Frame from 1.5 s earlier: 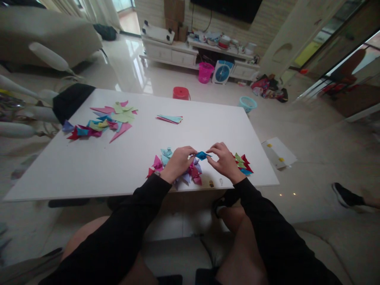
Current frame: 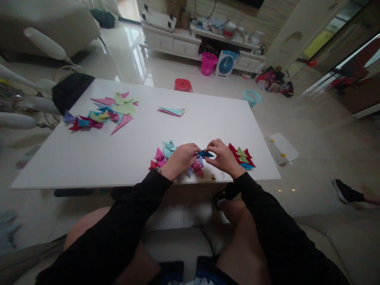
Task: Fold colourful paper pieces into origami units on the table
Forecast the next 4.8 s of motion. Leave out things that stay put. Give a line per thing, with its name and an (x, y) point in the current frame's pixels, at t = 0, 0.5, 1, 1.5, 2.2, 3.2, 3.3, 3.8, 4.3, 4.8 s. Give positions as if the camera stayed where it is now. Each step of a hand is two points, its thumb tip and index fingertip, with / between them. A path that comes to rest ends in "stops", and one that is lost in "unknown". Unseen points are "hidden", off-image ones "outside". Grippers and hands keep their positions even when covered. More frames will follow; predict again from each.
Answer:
blue origami piece: (205, 154) (204, 154) (221, 142) (229, 151) (227, 153) hidden hidden hidden hidden (230, 151)
light green origami piece: (95, 116) (95, 116) (95, 116) (95, 116) (95, 116) (102, 115) (102, 116) (118, 119) (200, 150) (198, 149)
left hand: (196, 155)/(203, 155) (195, 156)/(203, 155) (192, 154)/(199, 151) (192, 154)/(199, 152) (190, 151)/(195, 148) (110, 121)/(103, 116) (109, 121)/(102, 117) (124, 124)/(122, 116) (192, 148)/(195, 144) (194, 147)/(197, 145)
right hand: (205, 156)/(204, 156) (206, 155)/(205, 157) (224, 144)/(223, 147) (231, 152)/(232, 151) (229, 151)/(230, 151) (216, 146)/(218, 148) (216, 146)/(217, 148) (216, 145)/(217, 147) (210, 144)/(211, 148) (201, 150)/(199, 148)

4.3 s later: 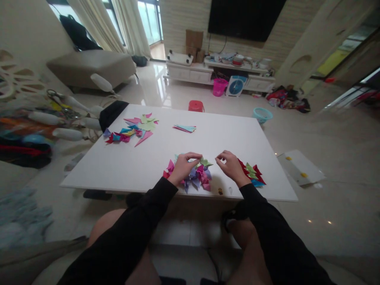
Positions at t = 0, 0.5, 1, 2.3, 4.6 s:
light green origami piece: (205, 162) (203, 162) (202, 165) (238, 175) hidden
right hand: (217, 159)/(217, 162) (208, 163)/(206, 162) (207, 166)/(205, 166) (242, 176)/(240, 173) (234, 169)/(234, 169)

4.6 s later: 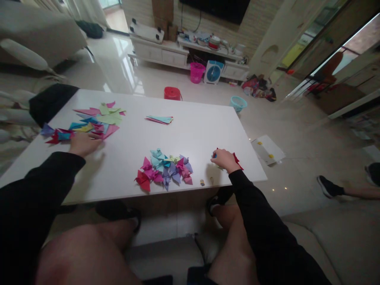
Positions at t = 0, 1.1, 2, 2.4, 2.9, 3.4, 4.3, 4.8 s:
magenta origami piece: hidden (192, 169) (189, 171) (190, 171) (218, 159) (219, 166) (224, 170) (224, 169)
right hand: (213, 160)/(214, 159) (197, 171)/(196, 170) (193, 170)/(194, 171) (194, 170)/(195, 171) (220, 158)/(222, 158) (219, 164)/(221, 164) (227, 170)/(227, 167) (226, 170)/(226, 165)

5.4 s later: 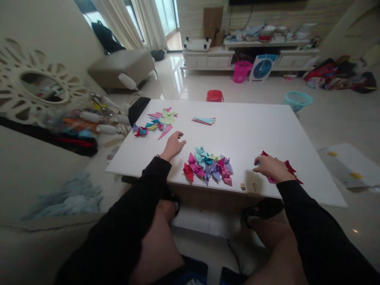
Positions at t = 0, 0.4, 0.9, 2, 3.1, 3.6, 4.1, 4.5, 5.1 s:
bright blue origami piece: (142, 131) (142, 131) (144, 132) (241, 162) (236, 158) (235, 156) (236, 155) (236, 155) (231, 162)
left hand: (183, 142)/(183, 136) (145, 139)/(142, 136) (148, 136)/(146, 135) (234, 161)/(233, 159) (232, 161)/(234, 155) (233, 160)/(234, 155) (232, 160)/(234, 156) (232, 160)/(235, 157) (225, 164)/(231, 165)
right hand: (256, 169)/(256, 166) (256, 170)/(257, 167) (253, 169)/(254, 165) (254, 153)/(247, 154) (237, 162)/(239, 155) (237, 161)/(237, 154) (239, 161)/(238, 155) (242, 161)/(241, 154) (234, 164)/(233, 164)

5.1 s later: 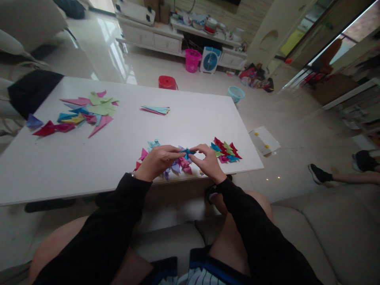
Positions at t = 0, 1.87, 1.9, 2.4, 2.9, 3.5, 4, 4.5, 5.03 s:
bright blue origami piece: (188, 152) hidden hidden (225, 140) (225, 140) (225, 140) (225, 140) (225, 140) hidden
pink origami piece: (91, 120) (91, 120) (91, 120) hidden hidden (189, 151) (189, 150) (188, 152) (210, 136)
left hand: (180, 155)/(186, 156) (144, 138)/(152, 128) (141, 136)/(149, 127) (92, 124)/(97, 111) (110, 125)/(111, 118) (187, 146)/(187, 142) (188, 146)/(187, 143) (187, 150)/(187, 148) (182, 147)/(183, 143)
right hand: (189, 154)/(188, 154) (165, 123)/(164, 121) (156, 124)/(154, 122) unknown

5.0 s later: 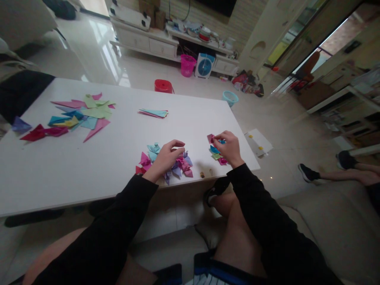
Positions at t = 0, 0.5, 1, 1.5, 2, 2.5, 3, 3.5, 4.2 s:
pink origami piece: (211, 139) (226, 142) (221, 141) (222, 140) hidden hidden hidden hidden hidden
dark magenta origami piece: (56, 131) (56, 131) (56, 131) (56, 131) (56, 131) (56, 131) (58, 131) (130, 137) (191, 159)
left hand: (185, 149)/(185, 146) (183, 151)/(184, 147) (181, 150)/(183, 147) (180, 150)/(182, 147) (171, 146)/(175, 143) (138, 131)/(141, 127) (104, 122)/(107, 118) (151, 129)/(150, 122) (196, 153)/(195, 154)
right hand: (214, 138)/(214, 141) (227, 142)/(228, 143) (222, 140)/(223, 141) (221, 139)/(223, 141) (210, 139)/(209, 138) unknown

